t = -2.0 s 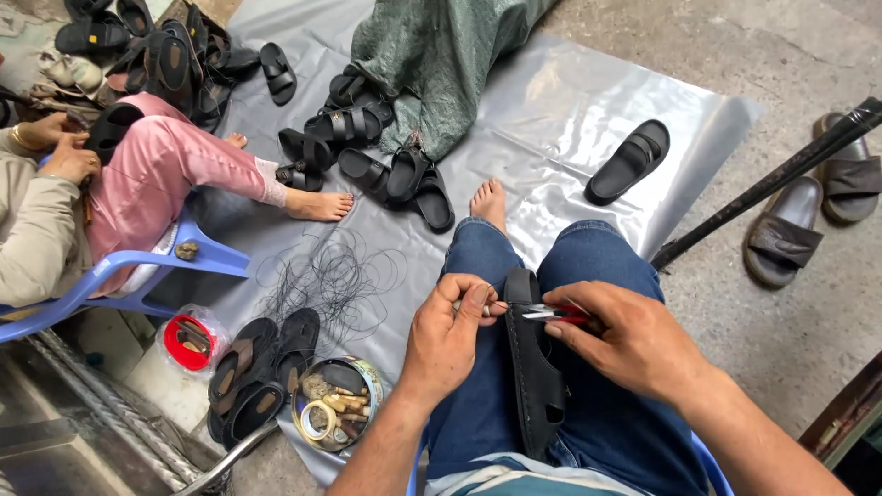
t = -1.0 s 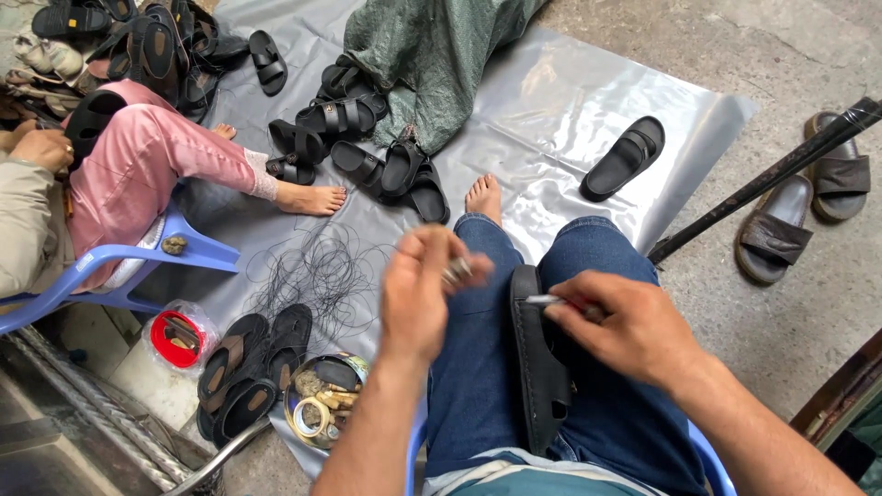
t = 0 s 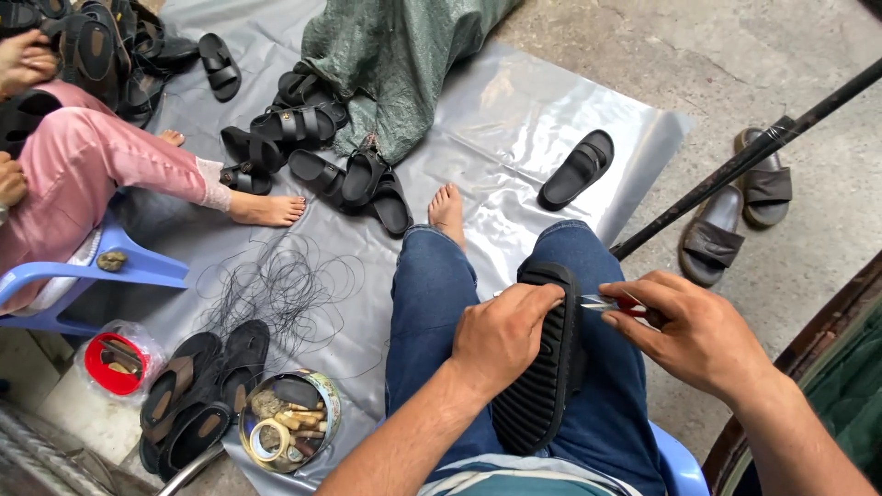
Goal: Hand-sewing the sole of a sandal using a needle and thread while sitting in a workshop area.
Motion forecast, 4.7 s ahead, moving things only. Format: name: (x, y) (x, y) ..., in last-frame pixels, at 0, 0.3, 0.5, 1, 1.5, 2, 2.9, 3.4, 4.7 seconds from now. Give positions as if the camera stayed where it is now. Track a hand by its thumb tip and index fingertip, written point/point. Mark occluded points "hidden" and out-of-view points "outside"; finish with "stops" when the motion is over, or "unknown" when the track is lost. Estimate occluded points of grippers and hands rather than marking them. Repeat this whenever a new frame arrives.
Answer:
black sandal with ribbed sole: (540, 361) (540, 360) (544, 362) (570, 375) (527, 372) (426, 325) (497, 310) (489, 312) (502, 306)
red thread snips: (616, 304) (608, 303) (602, 301) (612, 334) (847, 398) (815, 416) stops
wooden-handled sewing awl: hidden hidden hidden hidden hidden hidden (534, 338) (522, 336) (538, 368)
left hand: (535, 304)/(559, 290) (550, 298)/(559, 292) (557, 300)/(560, 291) (561, 289)/(556, 281) (520, 291)/(516, 280) (367, 336)/(331, 294) (523, 397)/(484, 332) (509, 403)/(475, 340) (517, 407)/(501, 348)
right hand: (609, 321)/(600, 294) (597, 316)/(588, 290) (589, 315)/(585, 289) (610, 340)/(616, 331) (868, 397)/(878, 385) (687, 370)/(672, 352) (512, 342)/(517, 303) (503, 350)/(506, 310) (556, 389)/(522, 365)

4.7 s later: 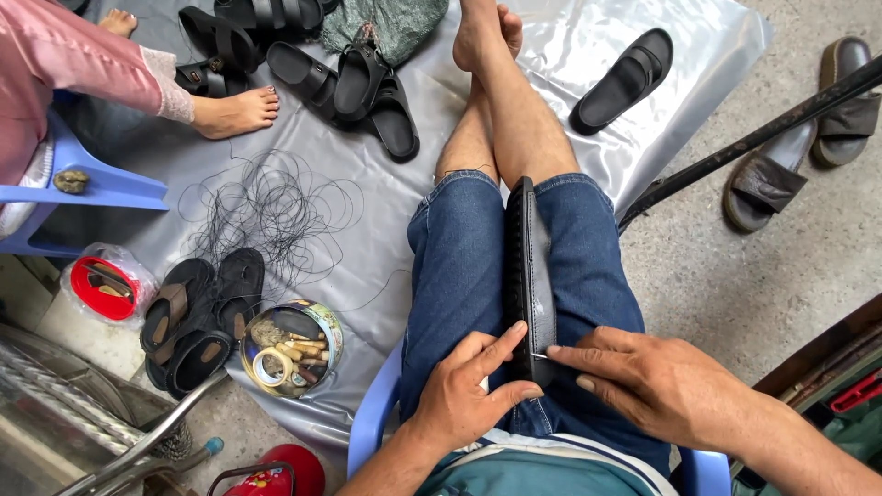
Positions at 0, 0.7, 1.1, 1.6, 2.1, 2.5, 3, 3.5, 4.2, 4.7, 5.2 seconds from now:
wooden-handled sewing awl: (568, 362) (578, 366) (579, 365) (571, 356) (571, 362) (544, 363) (544, 363) (553, 371) (863, 248) (781, 270) (694, 293)
black sewing thread: hidden hidden hidden hidden hidden hidden (532, 329) (507, 361) (690, 290) (667, 294) (639, 299)
left hand: (535, 394)/(521, 328) (536, 390)/(523, 326) (543, 389)/(528, 327) (542, 385)/(526, 320) (520, 398)/(484, 303) (435, 400)/(462, 302) (495, 389)/(500, 387) (503, 368)/(490, 338) (489, 385)/(518, 340) outside (211, 400)/(219, 340)
right hand: (586, 386)/(547, 352) (593, 378)/(545, 357) (590, 385)/(551, 353) (580, 365)/(549, 347) (555, 375)/(548, 361) (494, 388)/(477, 319) (566, 289)/(560, 292) (542, 389)/(522, 348) (806, 290)/(800, 273) (613, 363)/(598, 328) (666, 307)/(665, 304)

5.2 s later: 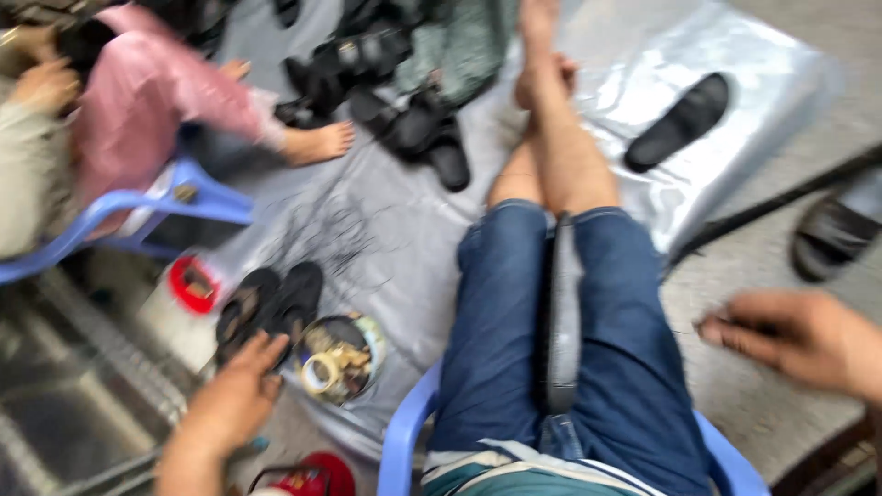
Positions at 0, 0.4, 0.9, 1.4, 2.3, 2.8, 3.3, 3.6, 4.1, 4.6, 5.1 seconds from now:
wooden-handled sewing awl: (737, 325) (663, 165) (638, 129) (669, 330) (603, 380) (603, 382) (597, 383) (590, 372) (596, 379) stops
black sewing thread: (682, 331) (594, 196) (591, 116) hidden hidden hidden hidden hidden hidden (550, 383) (526, 377)
left hand: (274, 381)/(287, 330) (589, 394)/(541, 306) (592, 391)/(546, 308) (545, 412)/(550, 334) (555, 402)/(559, 345) (557, 403)/(559, 345) (560, 398)/(562, 345) (556, 395)/(557, 340) (573, 400)/(568, 336) (537, 393)/(546, 390) (494, 387)/(503, 384)
right hand: (710, 340)/(710, 338) (632, 185)/(654, 185) (615, 150)/(625, 148) (667, 361)/(660, 312) (617, 398)/(573, 374) (619, 403)/(575, 375) (611, 406)/(575, 376) (603, 388)/(572, 372) (598, 388)/(585, 374) (596, 400)/(574, 373) (590, 401)/(572, 373)

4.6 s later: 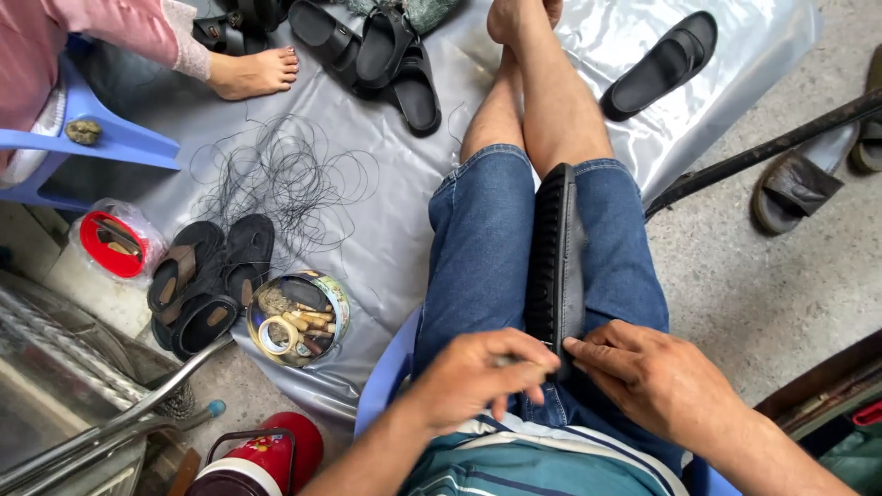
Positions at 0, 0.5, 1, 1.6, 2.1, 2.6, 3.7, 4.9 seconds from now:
wooden-handled sewing awl: (593, 355) (593, 357) (593, 357) (642, 359) (617, 362) (685, 353) (650, 385) (612, 301)
black sewing thread: (549, 358) (517, 349) (539, 343) (583, 361) (572, 363) (602, 359) (587, 377) (559, 317)
left hand: (535, 370)/(543, 366) (482, 361)/(492, 357) (533, 350)/(539, 329) (552, 373)/(569, 332) (557, 357)/(559, 351) (552, 391)/(557, 385) (550, 394)/(547, 322) (555, 408)/(534, 335)
right hand: (588, 368)/(566, 341) (583, 371)/(564, 343) (582, 373)/(563, 343) (662, 388)/(610, 342) (584, 359)/(588, 367) (695, 353)/(680, 348) (621, 391)/(605, 372) (580, 296)/(573, 292)

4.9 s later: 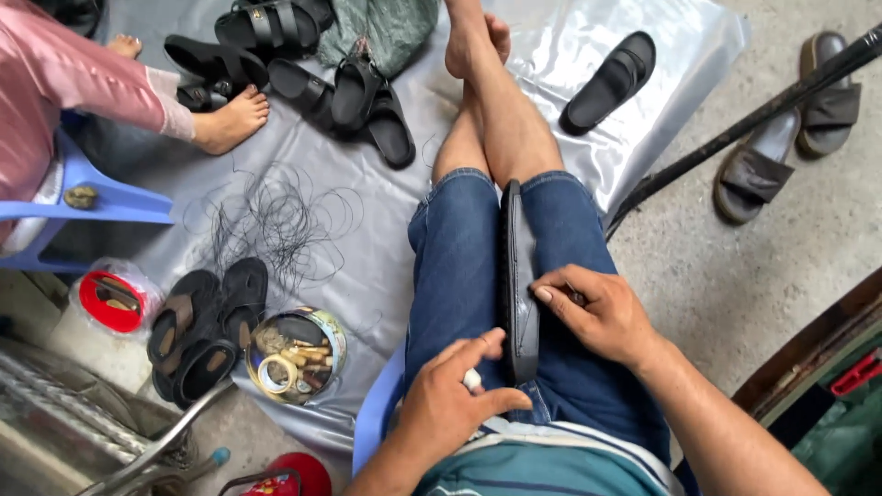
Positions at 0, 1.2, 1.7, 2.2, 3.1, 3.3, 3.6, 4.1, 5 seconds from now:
black sandal with ribbed sole: (518, 282) (515, 278) (515, 276) (517, 275) (504, 267) (505, 266) (505, 268) (508, 272) (512, 269)
wooden-handled sewing awl: (571, 296) (564, 342) (565, 341) (569, 344) (553, 340) (548, 337) (554, 339) (559, 346) (609, 327)
black sewing thread: (525, 317) (550, 367) hidden hidden hidden hidden hidden (517, 358) (559, 319)
left hand: (527, 401)/(504, 336) (513, 371)/(508, 312) (519, 370)/(513, 311) (520, 370)/(516, 312) (511, 364)/(509, 306) (515, 363)/(511, 305) (523, 364)/(511, 301) (504, 362)/(513, 357) (542, 365)/(539, 320)
right hand: (541, 295)/(536, 293) (572, 352)/(531, 335) (576, 348)/(528, 334) (577, 357)/(534, 336) (555, 350)/(522, 333) (547, 343)/(526, 331) (543, 342)/(529, 329) (559, 359)/(533, 334) (625, 356)/(578, 315)

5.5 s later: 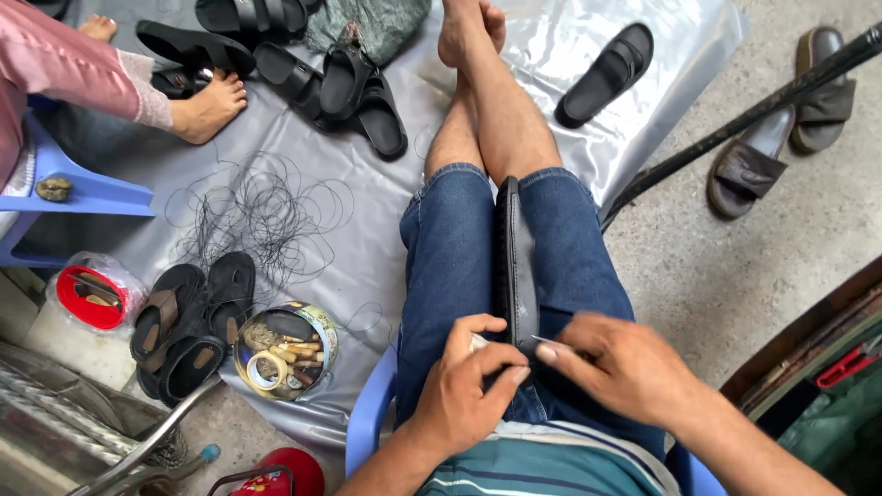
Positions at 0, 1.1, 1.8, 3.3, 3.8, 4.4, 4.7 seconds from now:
black sandal with ribbed sole: (515, 273) (523, 294) (520, 294) stops
wooden-handled sewing awl: (568, 351) (576, 374) (566, 356) stops
black sewing thread: (532, 353) (537, 368) (533, 351) hidden hidden hidden (494, 372)
left hand: (520, 374)/(521, 364) (511, 399)/(513, 363) (517, 402)/(506, 346) (517, 383)/(510, 323) (515, 380)/(509, 324) (517, 375)/(507, 320) (487, 388)/(493, 385)
right hand: (544, 357)/(578, 364) (561, 377)/(559, 365) (542, 352)/(540, 344) (573, 374)/(532, 348) (563, 364)/(527, 349) (554, 364)/(537, 346) (564, 371)/(536, 346)

